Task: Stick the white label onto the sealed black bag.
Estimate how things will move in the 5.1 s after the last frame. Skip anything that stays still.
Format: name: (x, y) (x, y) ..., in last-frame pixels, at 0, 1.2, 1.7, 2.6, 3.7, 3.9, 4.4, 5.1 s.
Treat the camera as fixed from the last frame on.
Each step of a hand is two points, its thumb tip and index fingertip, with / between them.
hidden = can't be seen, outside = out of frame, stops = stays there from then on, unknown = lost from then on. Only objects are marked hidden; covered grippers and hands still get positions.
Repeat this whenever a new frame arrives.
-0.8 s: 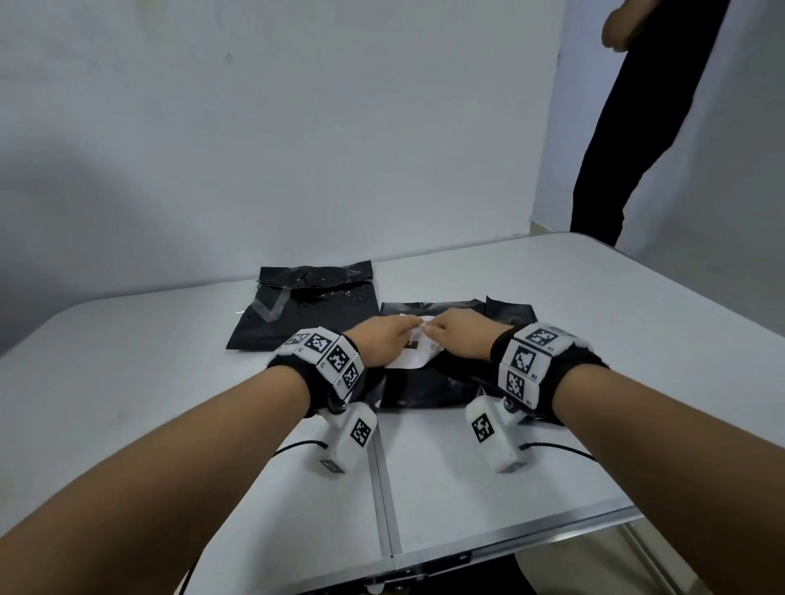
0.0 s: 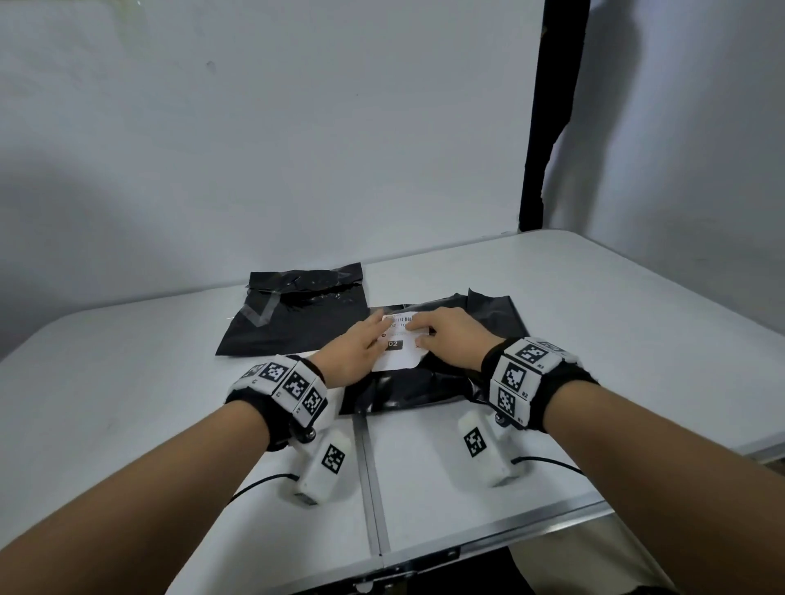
left hand: (385, 340)/(390, 319) (395, 373)/(392, 339) (394, 386)/(391, 342) (370, 398)/(374, 344) (399, 372)/(390, 330) (399, 374)/(383, 328) (407, 353)/(392, 312) (397, 361)/(376, 326)
right hand: (419, 337)/(407, 323) (408, 351)/(387, 352) (450, 380)/(427, 380) (382, 369)/(363, 370) (398, 402)/(397, 343) (393, 405)/(404, 349) (406, 336)/(401, 316) (398, 342)/(419, 327)

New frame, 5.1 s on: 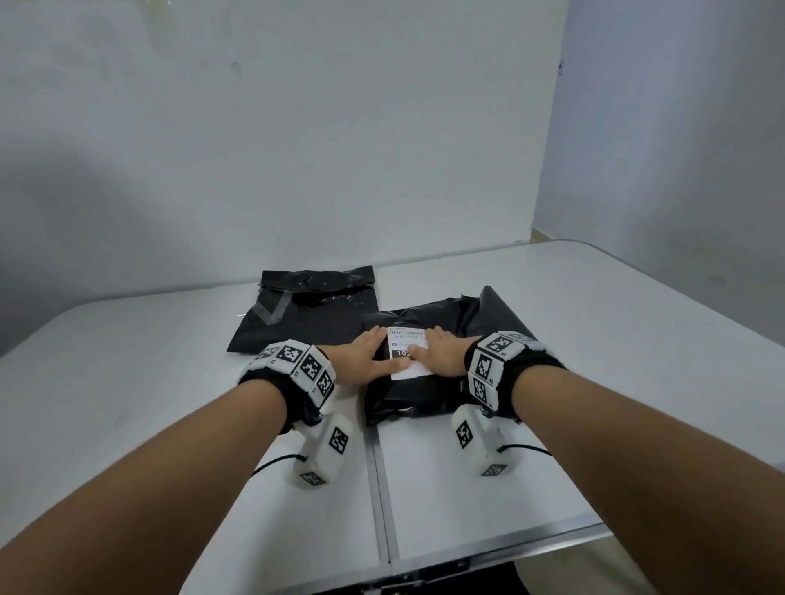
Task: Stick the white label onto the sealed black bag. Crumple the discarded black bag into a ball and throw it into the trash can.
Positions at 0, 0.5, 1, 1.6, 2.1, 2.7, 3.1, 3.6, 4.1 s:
empty black plastic bag with tape: (307, 310) (307, 310) (313, 308) (302, 263) (328, 269) (365, 266) (436, 267) outside outside
left hand: (409, 365)/(387, 329) (276, 319)/(247, 300) (272, 322)/(256, 331) (236, 250)/(260, 243) (323, 252)/(321, 234) (366, 249)/(379, 257) (433, 261)/(445, 254) outside outside
right hand: (409, 346)/(431, 332) (372, 283)/(382, 284) (370, 276)/(354, 280) (345, 240)/(371, 226) (331, 257)/(327, 205) (367, 250)/(353, 259) (429, 284)/(421, 259) outside outside

